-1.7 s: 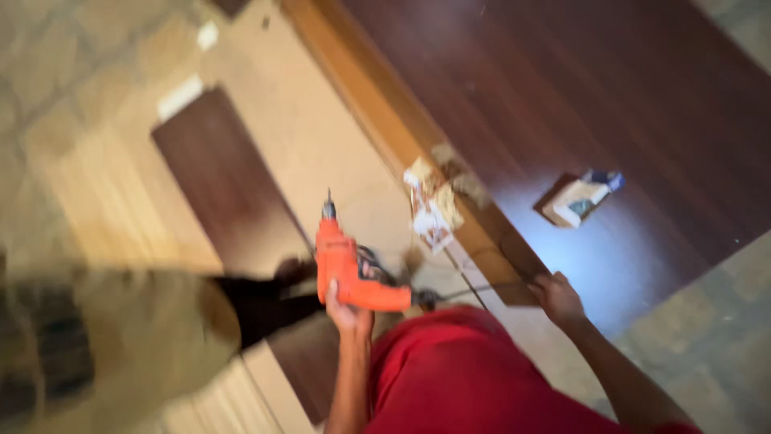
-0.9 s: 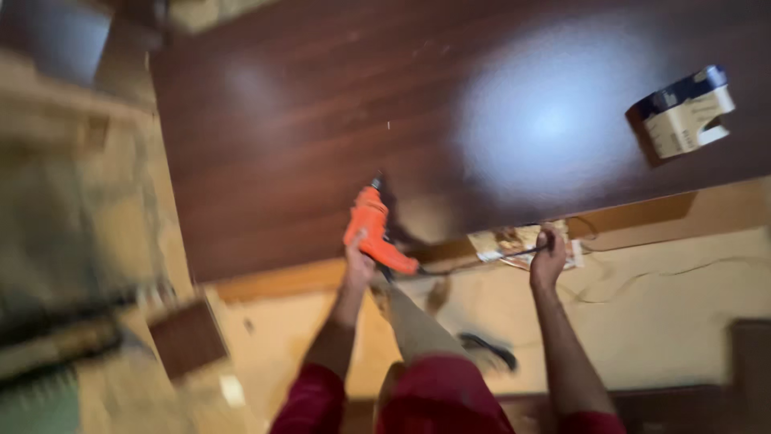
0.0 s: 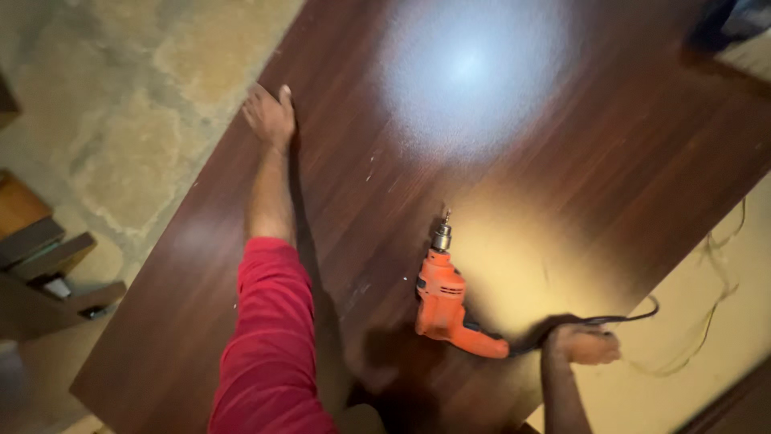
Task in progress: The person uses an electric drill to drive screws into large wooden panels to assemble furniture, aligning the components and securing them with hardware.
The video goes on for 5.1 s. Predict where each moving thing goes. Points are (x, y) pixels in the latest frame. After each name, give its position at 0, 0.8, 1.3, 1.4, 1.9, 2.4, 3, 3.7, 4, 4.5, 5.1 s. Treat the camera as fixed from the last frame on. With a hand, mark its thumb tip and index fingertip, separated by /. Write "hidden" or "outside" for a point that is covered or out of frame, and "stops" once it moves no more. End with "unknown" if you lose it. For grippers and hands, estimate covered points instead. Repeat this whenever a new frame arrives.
large dark wood panel: (446, 181) (429, 184) (431, 184) (430, 187) (431, 184) (434, 178) (433, 171) (437, 170) (438, 169) (439, 178) (477, 190)
left hand: (284, 91)/(253, 87) (274, 70)/(256, 77) (268, 71)/(250, 81) (267, 70)/(250, 80) (267, 70)/(250, 79) (264, 73)/(248, 79) (265, 73)/(250, 80) (258, 76)/(245, 83) (259, 72)/(245, 79) (248, 72)/(230, 71) (348, 178)/(325, 171)
right hand: (604, 326)/(602, 334) (605, 337)/(595, 345) (595, 349)/(584, 355) (595, 351)/(584, 356) (590, 347)/(575, 350) (597, 352)/(588, 360) (588, 353)/(584, 357) (589, 365)/(589, 365) (590, 369)/(590, 369) (585, 364)/(588, 364) (582, 354)/(586, 357)

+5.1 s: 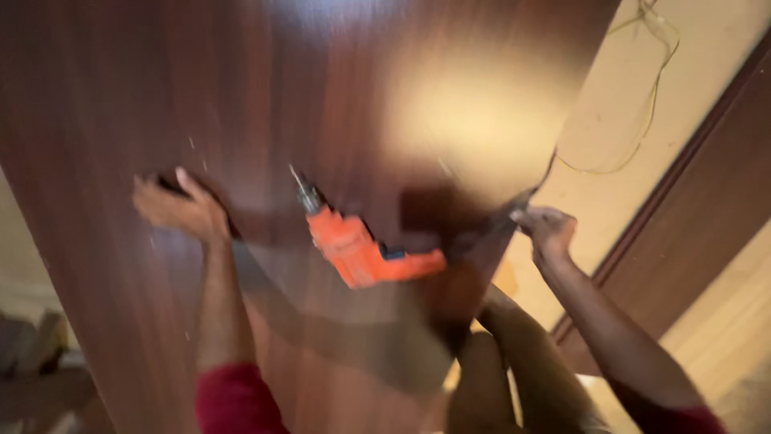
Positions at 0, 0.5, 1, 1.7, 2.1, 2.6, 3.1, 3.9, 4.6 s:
orange electric drill: (351, 250) (351, 250) (351, 250) (351, 250) (351, 250) (351, 250) (353, 252) (492, 368) (486, 376)
large dark wood panel: (295, 145) (346, 188) stops
metal screw: hidden hidden hidden hidden hidden hidden hidden (541, 251) (512, 255)
left hand: (183, 175)/(156, 179) (176, 171)/(152, 168) outside unknown
right hand: (520, 211)/(524, 213) (504, 211)/(512, 212) (511, 212)/(513, 211) (500, 210)/(511, 209) (502, 206)/(512, 205) (556, 329)/(542, 311) (512, 245)/(501, 235) (539, 252)/(533, 252) (510, 255)/(504, 256)

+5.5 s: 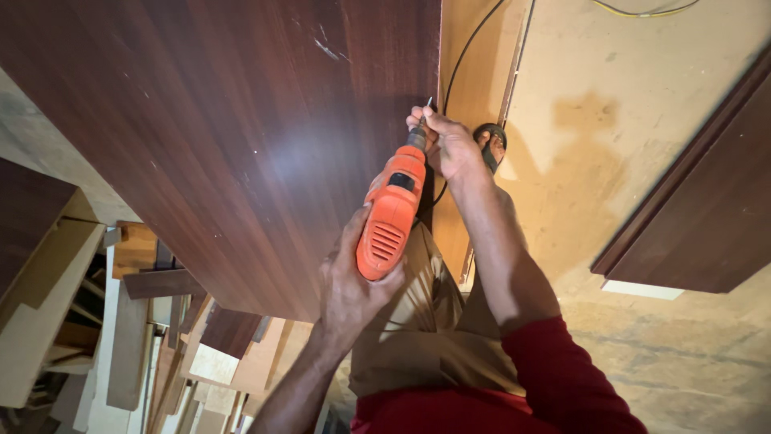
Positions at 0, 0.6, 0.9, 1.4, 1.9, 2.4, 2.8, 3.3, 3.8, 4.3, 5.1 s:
orange electric drill: (392, 215) (406, 193) (405, 188) (404, 177) (406, 166) (403, 156) (411, 153) (416, 176) (340, 329) (361, 332) (366, 319)
cardboard screw box: hidden hidden hidden hidden hidden hidden hidden hidden hidden outside (328, 129)
metal screw: (429, 104) (430, 104) (431, 103) (426, 86) (425, 81) (425, 78) hidden hidden hidden hidden hidden
left hand: (400, 258)/(362, 205) (406, 247)/(379, 172) (410, 242)/(380, 165) (412, 234)/(377, 159) (418, 219)/(380, 150) (420, 199)/(383, 145) (435, 198)/(389, 149) (446, 225)/(394, 180) (367, 338)/(336, 318) (374, 308)/(363, 298) (366, 331)/(370, 313)
right hand: (428, 109)/(419, 111) (432, 109)/(423, 107) (435, 109)/(429, 106) (426, 140)/(431, 139) (440, 136)/(442, 133) (443, 136)/(443, 137) (446, 139)/(446, 138) (439, 147)/(443, 147) (446, 51)/(448, 43) outside (363, 268)/(353, 262)

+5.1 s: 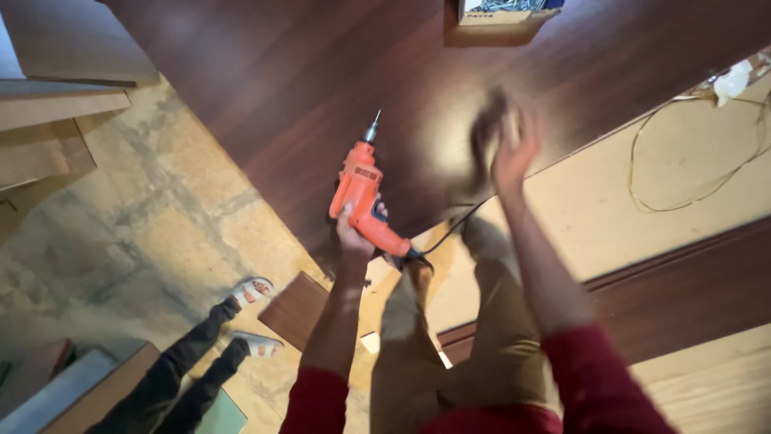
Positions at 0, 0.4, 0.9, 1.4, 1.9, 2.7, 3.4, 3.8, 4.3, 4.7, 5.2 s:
orange electric drill: (360, 193) (342, 131) stops
large dark wood panel: (428, 78) (407, 90) (364, 78) (327, 85) (327, 85) (332, 82) (321, 80) (318, 82) (325, 79) (336, 68) (351, 54)
left hand: (345, 204)/(364, 193) (321, 163)/(321, 168) (116, 2)/outside outside outside outside outside outside (196, 73)/(173, 24) (243, 124)/(215, 63) (241, 114)/(220, 58)
right hand: (506, 123)/(512, 107) (372, 256)/(382, 255) (368, 262)/(378, 261) (375, 269)/(371, 277) (368, 273)/(369, 278) (335, 281)/(342, 285) (339, 279)/(344, 287) (336, 278)/(340, 284) (335, 278)/(340, 285) (332, 272)/(337, 281) (334, 274)/(341, 279)

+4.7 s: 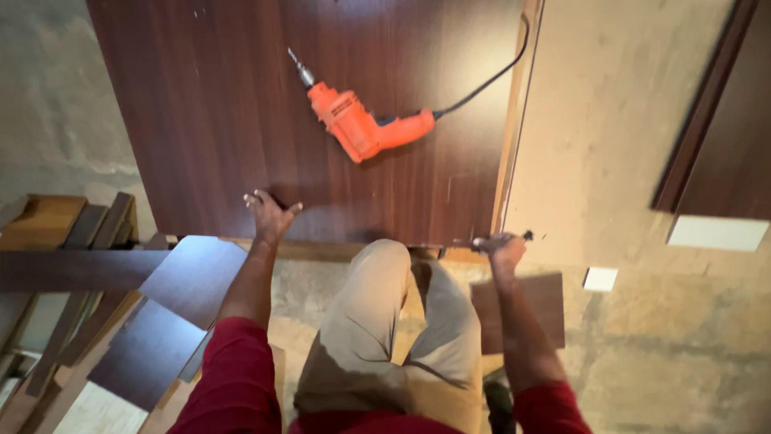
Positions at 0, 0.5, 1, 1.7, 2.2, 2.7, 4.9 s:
large dark wood panel: (313, 102) (314, 75) (310, 102) (303, 124) (309, 139) (299, 134) (396, 30)
left hand: (303, 206)/(251, 188) (293, 199)/(248, 179) (189, 199)/(164, 206) (177, 208)/(168, 207) (175, 213)/(163, 212) (170, 213)/(159, 209) (403, 71)/(402, 66)
right hand: (476, 239)/(489, 242) (478, 237)/(489, 236) (487, 217)/(492, 221) (497, 230)/(499, 229) (496, 239)/(502, 236) (496, 236)/(502, 236) (470, 216)/(486, 204)

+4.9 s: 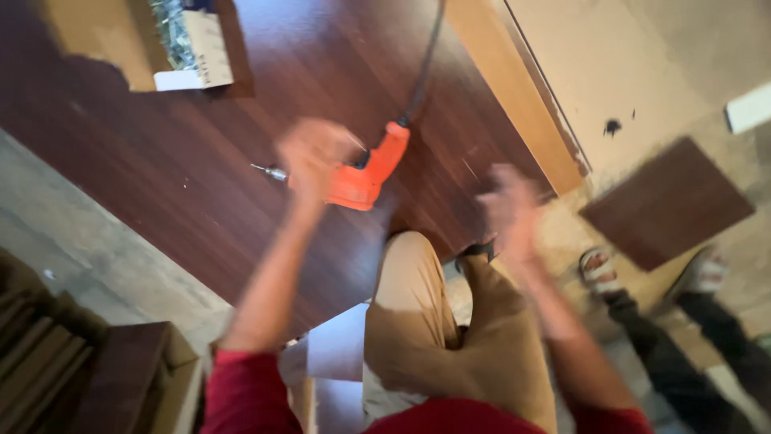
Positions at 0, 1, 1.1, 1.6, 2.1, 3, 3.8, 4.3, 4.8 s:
orange electric drill: (347, 183) (402, 231) (452, 272) (464, 289) (501, 273) (560, 263) (598, 255) (594, 251) (586, 240)
metal screw: (355, 141) (526, 246) (526, 242) (525, 227) (515, 190) (508, 177) (519, 176) (649, 215) (634, 204)
left hand: (329, 132)/(325, 129) (366, 265)/(373, 237) (430, 337)/(446, 278) (452, 353)/(451, 300) (509, 319)/(486, 254) (560, 299)/(568, 239) (589, 291)/(609, 229) (589, 286)/(600, 225) (582, 280)/(588, 216)
right hand: (502, 196)/(511, 171) (519, 252)/(516, 244) (521, 246)/(516, 239) (526, 226)/(516, 222) (510, 201)/(499, 190) (508, 182)/(498, 174) (524, 191)/(519, 186) (547, 192)/(555, 187) (545, 189)/(551, 182)

